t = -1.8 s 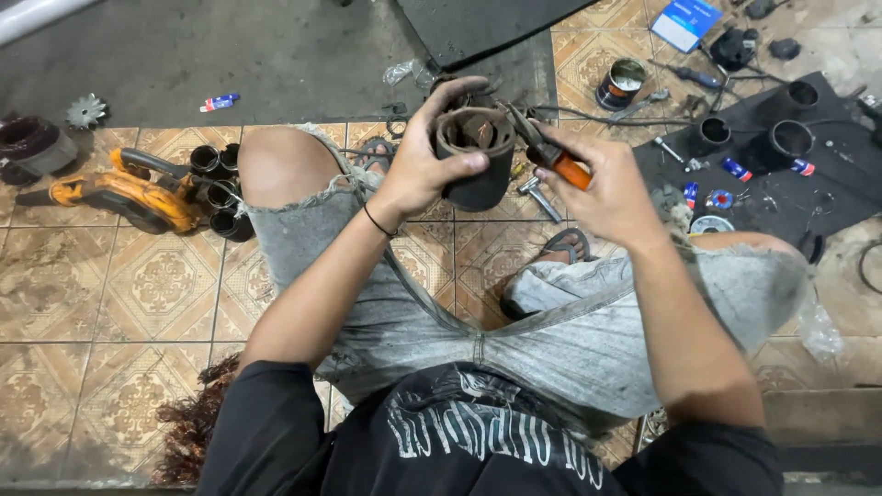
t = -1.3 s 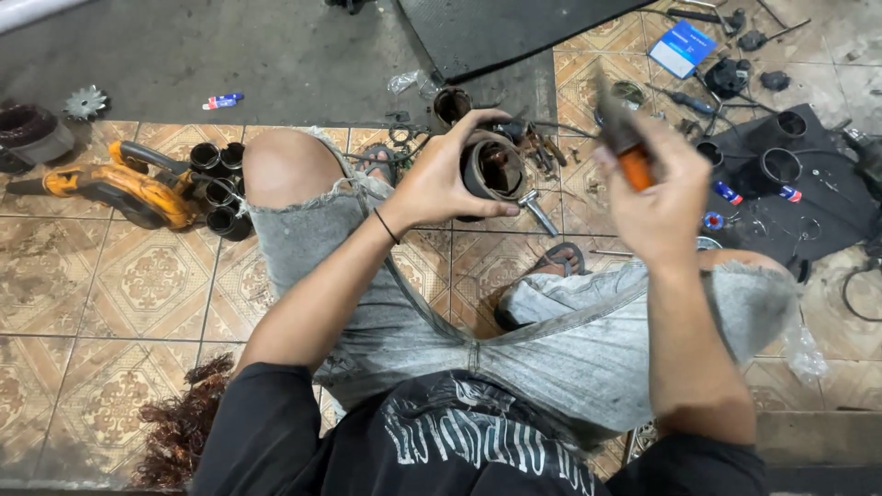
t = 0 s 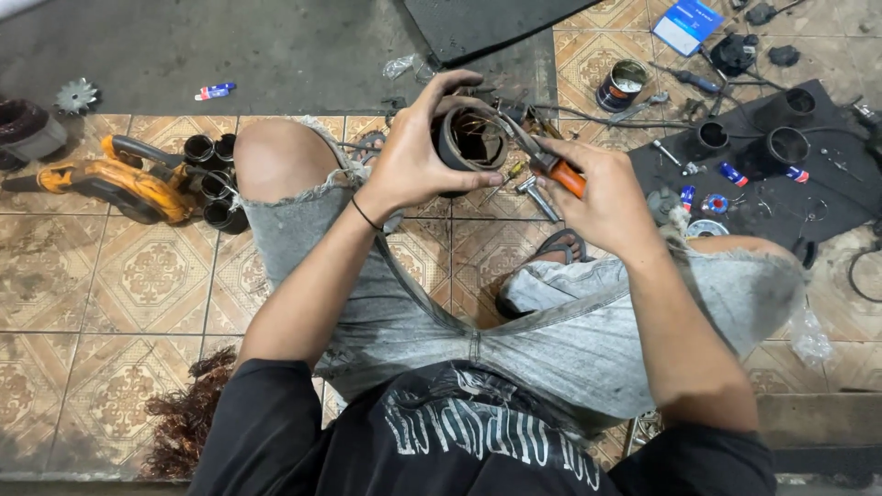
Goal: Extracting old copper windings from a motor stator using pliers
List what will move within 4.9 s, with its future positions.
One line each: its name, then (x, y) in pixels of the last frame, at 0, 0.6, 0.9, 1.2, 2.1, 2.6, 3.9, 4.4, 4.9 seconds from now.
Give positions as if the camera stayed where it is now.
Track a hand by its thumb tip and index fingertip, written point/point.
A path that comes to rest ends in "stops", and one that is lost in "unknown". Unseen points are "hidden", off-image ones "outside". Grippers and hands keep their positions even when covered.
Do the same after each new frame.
dark cylindrical motor stator: (469, 143) (452, 146) (411, 112) (436, 124) (449, 135) (445, 140) (466, 126) (429, 107) (454, 134)
orange-handled needle-nose pliers: (546, 161) (660, 163) (655, 186) (533, 166) (526, 182) (555, 215) (484, 188) (472, 196) (564, 177)
left hand: (499, 182)/(474, 77) (478, 197)/(474, 93) (450, 150)/(421, 51) (464, 154)/(440, 63) (470, 195)/(471, 121) (455, 148)/(453, 119) (447, 85)/(460, 99) (395, 64)/(430, 72) (478, 135)/(453, 81)
right hand: (549, 186)/(543, 139) (662, 166)/(659, 157) (664, 200)/(655, 195) (534, 191)/(521, 152) (531, 208)/(518, 161) (579, 242)/(561, 216) (478, 174)/(475, 186) (460, 207)/(475, 223) (557, 215)/(549, 195)

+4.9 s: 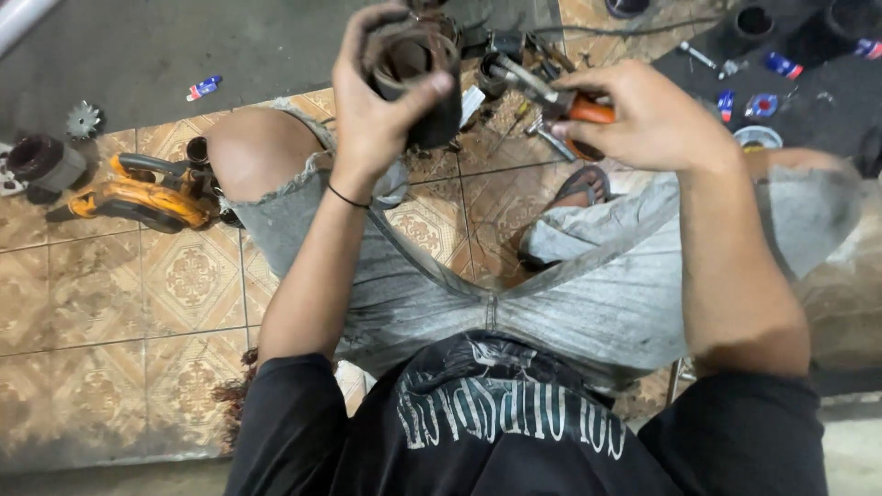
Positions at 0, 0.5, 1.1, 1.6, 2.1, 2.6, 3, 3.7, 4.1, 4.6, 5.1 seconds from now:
dark cylindrical motor stator: (415, 80) (460, 106) (467, 139) (383, 90) (376, 100) (419, 66) (431, 71) (452, 96) (405, 80) (403, 65) (440, 85)
orange-handled needle-nose pliers: (562, 102) (541, 101) outside (714, 77) (784, 95) (556, 123) (526, 115) (544, 135) (557, 122) (462, 141) (467, 145)
left hand: (442, 76)/(399, 14) (498, 152)/(446, 25) (474, 182)/(482, 56) (422, 108)/(402, 41) (396, 79)/(387, 65) (460, 74)/(418, 22) (477, 95)/(429, 32) (487, 142)/(463, 59) (450, 95)/(428, 72) (344, 18)/(392, 24) (412, 45)/(421, 58)
right hand: (560, 150)/(549, 128) (544, 130)/(528, 83) outside (705, 93)/(719, 68) (772, 101)/(786, 103) (558, 167)/(535, 124) (530, 141)/(520, 95) (556, 161)/(539, 109) (560, 145)/(547, 87) (456, 159)/(455, 156) (458, 140)/(457, 146)

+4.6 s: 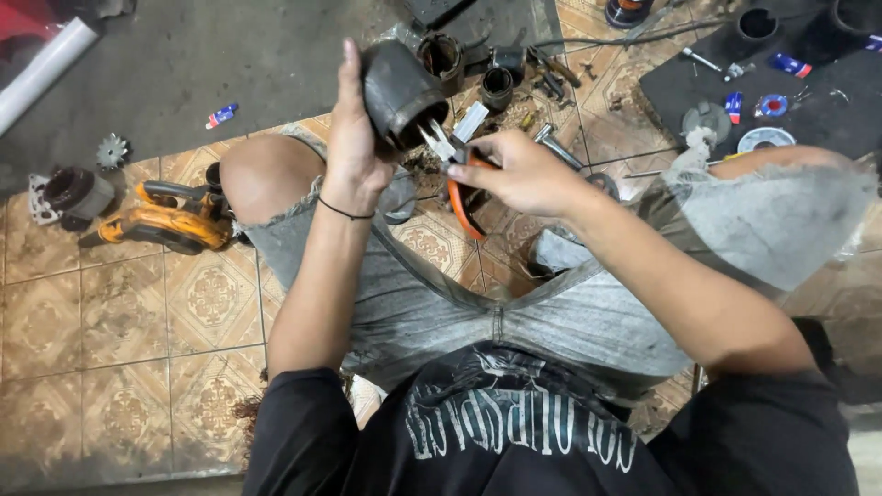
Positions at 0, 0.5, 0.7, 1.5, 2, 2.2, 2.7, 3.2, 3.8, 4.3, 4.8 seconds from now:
dark cylindrical motor stator: (402, 94) (438, 111) (412, 101) (442, 124) (451, 138) (451, 137) (434, 134) (390, 116) (381, 85) (398, 91) (397, 95)
orange-handled needle-nose pliers: (460, 163) (466, 166) (473, 167) (544, 113) (536, 127) (543, 126) (607, 68) (606, 139) (464, 164) (447, 154) (442, 158)
left hand: (344, 55)/(393, 56) (410, 75)/(420, 86) (378, 62)/(394, 62) (478, 154)/(429, 63) (487, 180)/(456, 68) (483, 184)/(452, 56) (447, 177)/(447, 102) (441, 162)/(412, 129) (321, 53)/(369, 47) (349, 55)/(382, 57) (354, 56)/(380, 61)
right hand: (455, 180)/(455, 177) (458, 162)/(456, 168) (453, 172)/(468, 185) (546, 145)/(535, 101) (541, 152)/(531, 105) (536, 151)/(527, 108) (581, 90)/(582, 47) (624, 169)/(593, 135) (462, 181)/(463, 182) (440, 161)/(442, 167) (440, 162)/(440, 170)

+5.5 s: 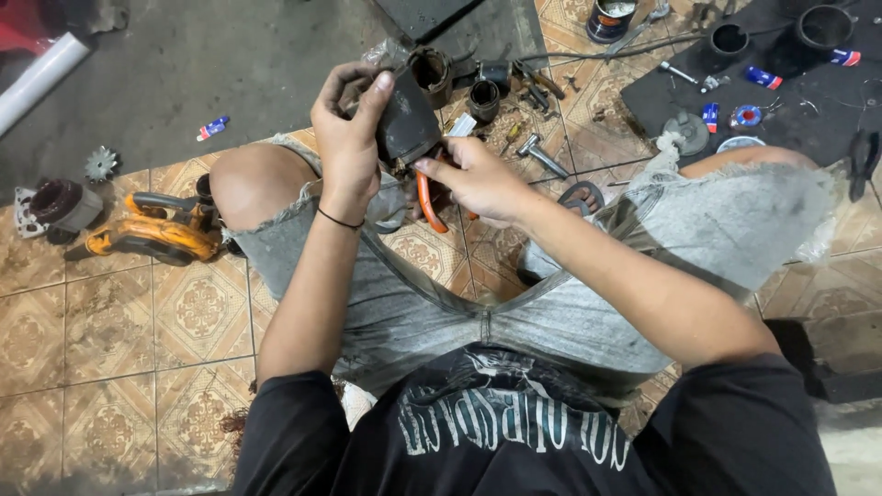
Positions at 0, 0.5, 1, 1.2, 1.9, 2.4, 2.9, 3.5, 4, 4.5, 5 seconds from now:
dark cylindrical motor stator: (405, 117) (357, 91) (392, 118) (392, 108) (409, 104) (394, 102) (404, 119) (438, 155) (443, 169) (375, 135) (370, 136)
orange-handled needle-nose pliers: (427, 179) (423, 197) (525, 126) (526, 169) (444, 160) (460, 180) (557, 127) (515, 147) (697, 1) (687, 86) (751, 4)
left hand: (383, 81)/(376, 71) (297, 56)/(343, 55) (371, 82)/(341, 40) (392, 94)/(347, 48) (359, 70)/(398, 81) (355, 71)/(379, 75) (403, 103)/(368, 53) (476, 185)/(442, 84) (452, 218)/(454, 91) (413, 154)/(393, 95) (400, 134)/(384, 96)
right hand: (422, 165)/(414, 164) (420, 204)/(428, 203) (531, 147)/(512, 132) (529, 187)/(507, 180) (444, 164)/(441, 163) (451, 183)/(460, 192) (560, 158)/(552, 157) (532, 169)/(518, 143) outside (691, 97)/(691, 79) outside

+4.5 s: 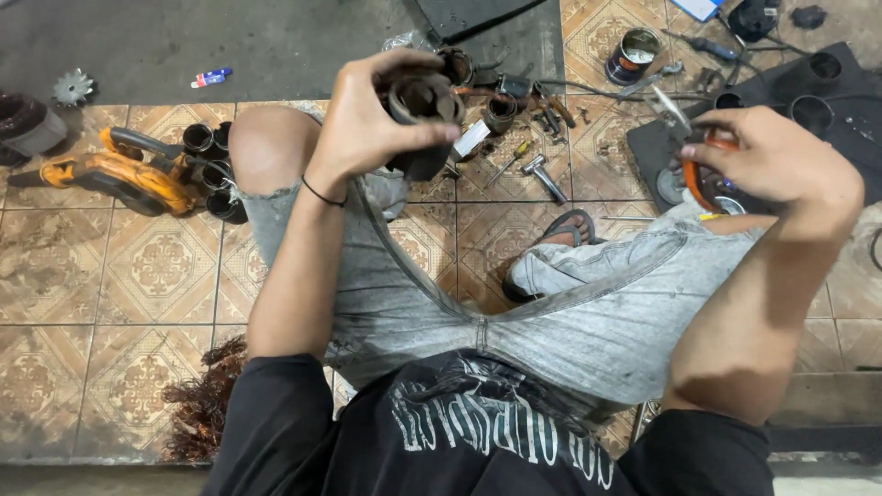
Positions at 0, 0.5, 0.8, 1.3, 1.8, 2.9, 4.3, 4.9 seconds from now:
dark cylindrical motor stator: (420, 121) (411, 122) (368, 58) (349, 51) (441, 97) (426, 107) (464, 164) (449, 181)
orange-handled needle-nose pliers: (697, 142) (766, 84) (726, 132) (515, 156) (467, 163) (568, 154) (561, 136) (692, 93)
left hand: (455, 149)/(447, 87) (444, 126)/(434, 86) (352, 28)/(359, 24) (285, 20)/(327, 17) (405, 56)/(427, 72) (424, 91)/(398, 30) (482, 202)/(475, 74) (453, 230)/(485, 148)
right hand: (700, 152)/(701, 137) (789, 76)/(814, 44) (728, 155)/(725, 145) (518, 174)/(513, 178) (463, 166)/(459, 166) (561, 187)/(561, 191) (556, 159)/(553, 143) (704, 72)/(714, 62)

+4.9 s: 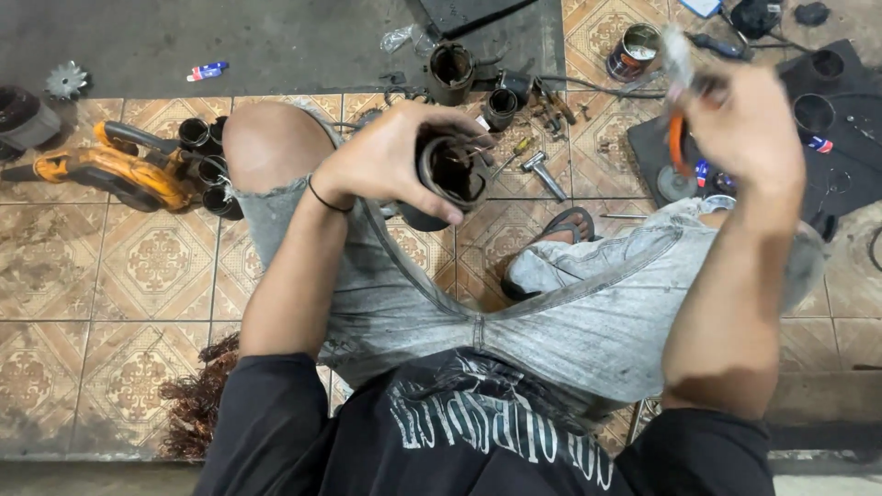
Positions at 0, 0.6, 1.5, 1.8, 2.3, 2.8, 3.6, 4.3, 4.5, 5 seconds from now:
dark cylindrical motor stator: (448, 176) (376, 82) (483, 114) (489, 122) (461, 79) (480, 102) (483, 106) (503, 135) (482, 131) (480, 125)
orange-handled needle-nose pliers: (685, 96) (715, 120) (571, 107) (574, 102) (586, 112) (566, 145) (549, 131) (606, 101) (612, 106) (563, 134)
left hand: (451, 227)/(485, 144) (423, 96)/(382, 8) (504, 134)/(478, 42) (506, 143)/(493, 74) (493, 118)/(452, 26) (491, 149)/(482, 49) (492, 153)/(487, 56) (495, 178)/(508, 86) (481, 178)/(496, 87) (487, 174)/(494, 90)
right hand: (697, 76)/(707, 67) (706, 131)/(723, 146) (504, 150)/(546, 116) (526, 141)/(557, 114) (566, 134)/(590, 120) (557, 170)/(587, 173) (543, 161)/(546, 157) (599, 141)/(604, 140) (606, 146)/(619, 148) (563, 158)/(571, 155)

